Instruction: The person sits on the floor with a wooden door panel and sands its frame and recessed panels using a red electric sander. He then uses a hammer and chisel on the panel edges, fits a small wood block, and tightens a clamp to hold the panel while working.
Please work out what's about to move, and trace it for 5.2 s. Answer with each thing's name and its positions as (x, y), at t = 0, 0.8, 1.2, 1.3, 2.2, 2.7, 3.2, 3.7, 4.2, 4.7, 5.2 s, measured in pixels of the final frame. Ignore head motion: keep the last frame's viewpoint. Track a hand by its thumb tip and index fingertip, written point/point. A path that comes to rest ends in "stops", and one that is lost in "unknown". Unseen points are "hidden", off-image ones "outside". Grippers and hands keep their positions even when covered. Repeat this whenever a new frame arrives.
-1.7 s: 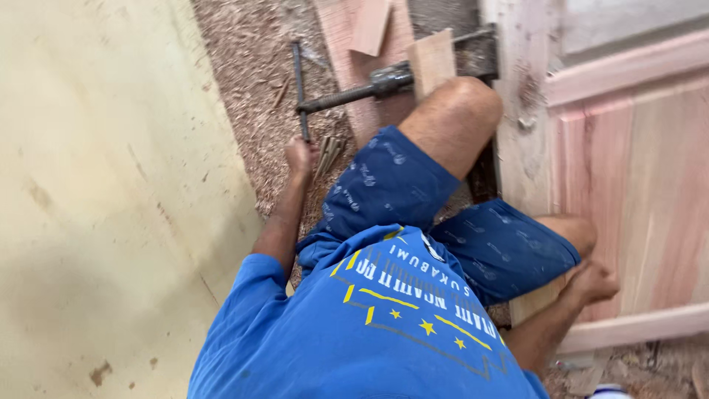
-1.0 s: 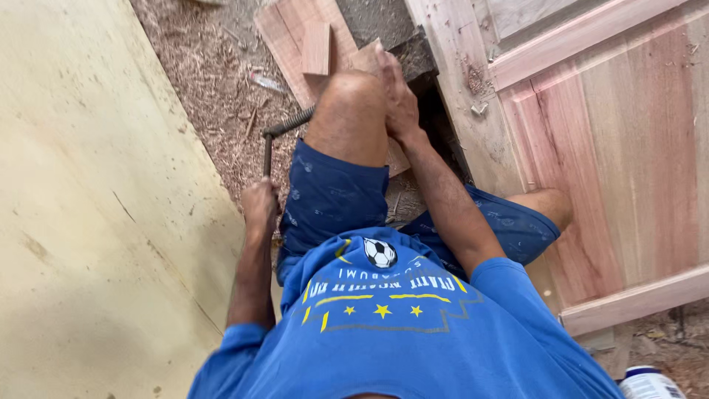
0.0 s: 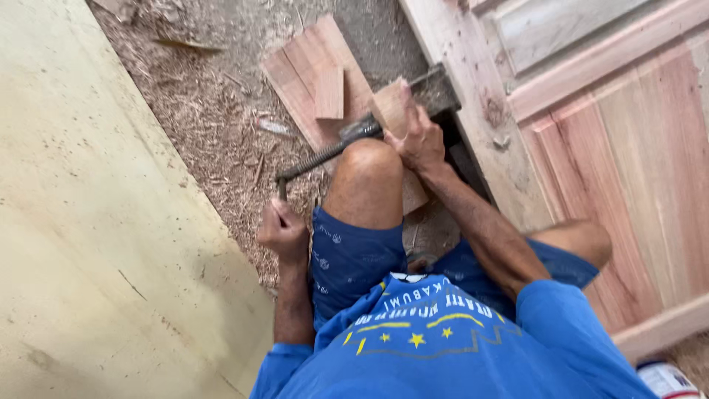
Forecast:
metal screw clamp with handle: (321, 157) (304, 170) (305, 170) (305, 170) (331, 147) (324, 143) (325, 150) (319, 136) (317, 146) (331, 138) (331, 138)
left hand: (275, 194)/(285, 205) (245, 90)/(252, 109) (288, 180)/(313, 191) (288, 180)/(307, 193) (165, 127)/(228, 146) (248, 75)/(274, 121) (305, 193)/(292, 193) (239, 67)/(248, 80) (301, 159)/(311, 173) (144, 130)/(178, 123) outside
right hand: (381, 131)/(408, 74) (382, 125)/(410, 74) (372, 127)/(408, 73) (377, 123)/(404, 75) (380, 128)/(405, 70) (375, 121)/(403, 54) (380, 129)/(403, 64) (381, 122)/(402, 60) (376, 115)/(400, 46) (373, 118)/(386, 33) (426, 259)/(442, 233)

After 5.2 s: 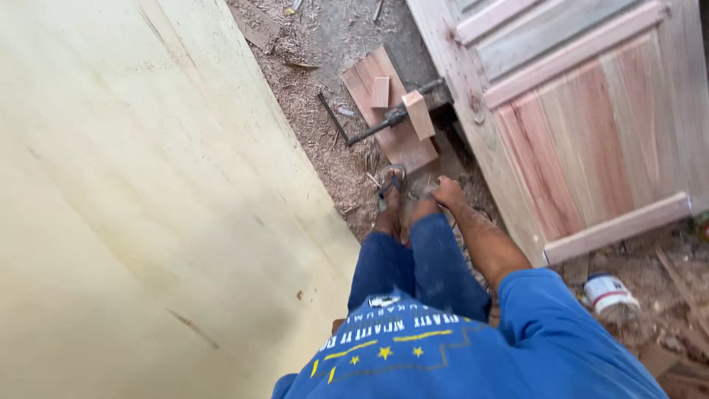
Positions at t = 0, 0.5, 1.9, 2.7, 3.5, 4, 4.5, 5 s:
wooden panel door: (565, 94) (565, 94) (565, 94) (565, 94) (565, 94) (565, 94) outside outside
left hand: (352, 298)/(356, 304) (301, 181)/(305, 184) outside outside outside outside outside outside
right hand: (426, 186)/(437, 174) (426, 144)/(445, 152) (345, 3)/(336, 15) outside outside outside outside outside

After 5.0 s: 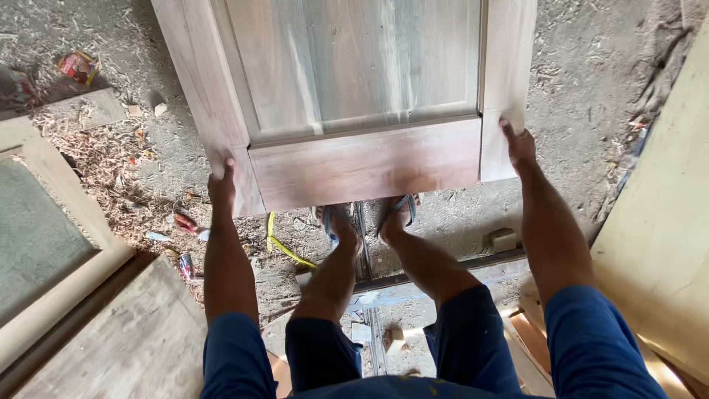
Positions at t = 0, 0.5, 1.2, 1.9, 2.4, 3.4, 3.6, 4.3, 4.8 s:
wooden panel door: (357, 89) (349, 88) (446, 231) outside outside outside outside (412, 371) (423, 343)
left hand: (233, 142)/(225, 163) (226, 182)/(205, 167) (213, 246)/(200, 256) (227, 308)/(221, 313) (255, 304)/(233, 310) (270, 323)/(257, 325) (267, 322)/(251, 319) (285, 290)/(272, 292) (312, 282)/(297, 282)
right hand: (492, 109)/(504, 125) (523, 109)/(556, 122) (554, 195)/(584, 209) (582, 228)/(607, 236) (586, 225)/(613, 232) (572, 278)/(587, 282) (554, 280)/(574, 271) (519, 253)/(540, 251) (522, 239)/(542, 236)

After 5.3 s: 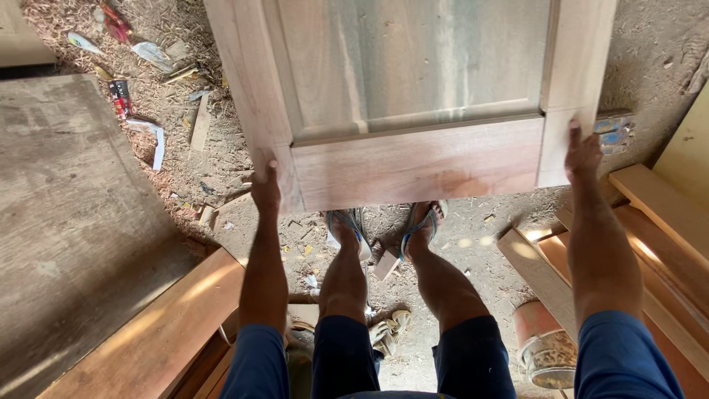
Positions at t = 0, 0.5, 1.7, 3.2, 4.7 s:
wooden panel door: (412, 89) (408, 105) (413, 36) (418, 80) (424, 118)
left hand: (277, 154)/(264, 165) (275, 169)/(260, 175) (290, 155)/(269, 152) (277, 184)/(277, 186) (283, 205)/(289, 215)
right hand: (577, 110)/(605, 126) (568, 124)/(594, 137) (566, 122)/(598, 124) (569, 151)/(589, 160) (572, 167)/(576, 187)

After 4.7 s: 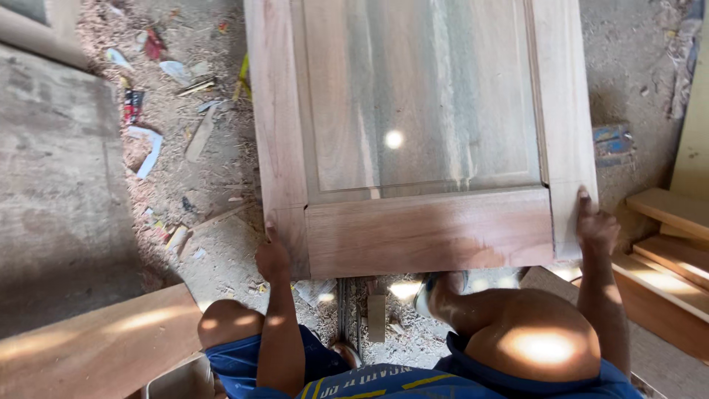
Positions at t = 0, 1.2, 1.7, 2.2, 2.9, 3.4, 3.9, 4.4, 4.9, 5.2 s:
wooden panel door: (421, 127) (354, 20) stops
left hand: (269, 213)/(274, 239) (481, 277)/(465, 306) outside outside outside outside outside outside outside outside
right hand: (579, 180)/(589, 214) outside outside outside outside outside outside outside outside outside

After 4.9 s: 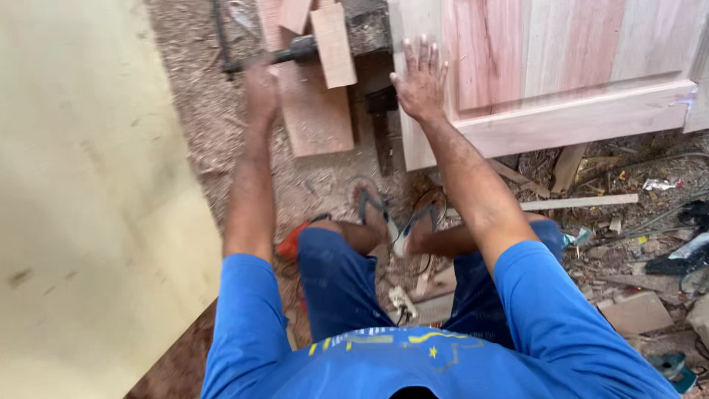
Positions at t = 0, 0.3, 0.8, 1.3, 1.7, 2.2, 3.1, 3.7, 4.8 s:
wooden panel door: (548, 67) (548, 67) (548, 67) (548, 67) (548, 67) (548, 67) (548, 67) (548, 67) (581, 42)
metal screw clamp with handle: (282, 55) (271, 57) (262, 52) (264, 53) (267, 54) (267, 54) (269, 62) (268, 69) (284, 65)
left hand: (275, 53)/(271, 32) (233, 13)/(211, 27) (253, 108)/(239, 101) outside outside (216, 37)/(225, 43) (384, 62)/outside (379, 56)/(374, 2) (400, 120)/(394, 138)
right hand: (378, 67)/(398, 13) (382, 63)/(399, 13) (384, 59)/(398, 13) (389, 61)/(403, 18) (390, 61)/(404, 17) (388, 61)/(403, 16) (391, 68)/(406, 27) (392, 77)/(406, 33) (632, 116)/(618, 105)

